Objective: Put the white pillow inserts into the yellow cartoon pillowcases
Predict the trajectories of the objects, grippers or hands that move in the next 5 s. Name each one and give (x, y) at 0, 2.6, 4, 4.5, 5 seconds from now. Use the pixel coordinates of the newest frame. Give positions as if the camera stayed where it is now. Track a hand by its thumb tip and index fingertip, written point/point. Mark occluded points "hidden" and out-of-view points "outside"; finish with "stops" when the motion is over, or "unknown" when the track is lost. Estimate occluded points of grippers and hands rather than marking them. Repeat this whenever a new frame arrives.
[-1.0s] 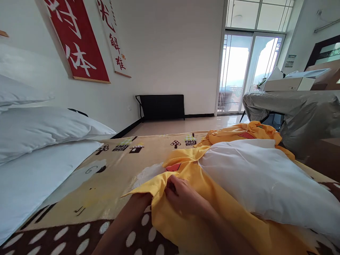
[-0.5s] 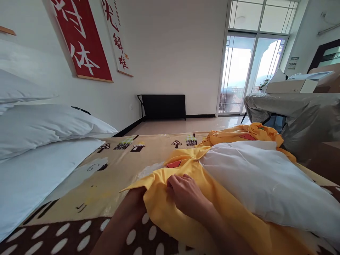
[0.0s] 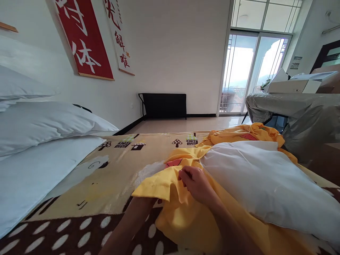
yellow cartoon pillowcase: (194, 205) (193, 212) (200, 198) stops
left hand: (163, 188)/(162, 186) (167, 189)/(168, 184) unknown
right hand: (179, 175)/(180, 185) (168, 189)/(169, 188) (170, 182)/(166, 174) (165, 190)/(168, 195) (167, 189)/(169, 193)

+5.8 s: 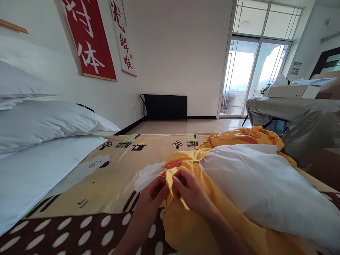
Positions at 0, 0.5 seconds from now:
left hand: (171, 183)/(173, 177) (170, 180)/(170, 184)
right hand: (175, 175)/(175, 182) (171, 184)/(173, 186)

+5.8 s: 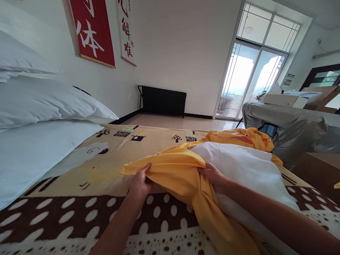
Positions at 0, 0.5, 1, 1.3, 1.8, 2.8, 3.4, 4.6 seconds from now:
yellow cartoon pillowcase: (187, 183) (178, 184) (175, 183) (173, 185) (172, 188) (172, 193) (178, 191) (174, 192)
left hand: (153, 164)/(154, 160) (151, 164)/(147, 166) (166, 187)/(167, 183) (163, 187)/(161, 181) (161, 190)/(158, 184) (164, 194)/(162, 187) (165, 194)/(161, 185) (169, 191)/(164, 186)
right hand: (192, 168)/(192, 169) (177, 199)/(180, 183) (177, 197)/(176, 191) (175, 195)/(171, 191) (172, 197)/(170, 195) unknown

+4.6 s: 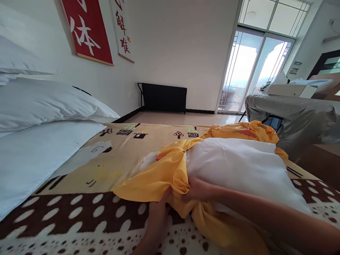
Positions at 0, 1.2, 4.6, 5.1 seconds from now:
yellow cartoon pillowcase: (176, 188) (186, 192) (178, 189) (183, 185)
right hand: (183, 201)/(178, 194) (211, 214)/(207, 203) (193, 155)/(193, 152) unknown

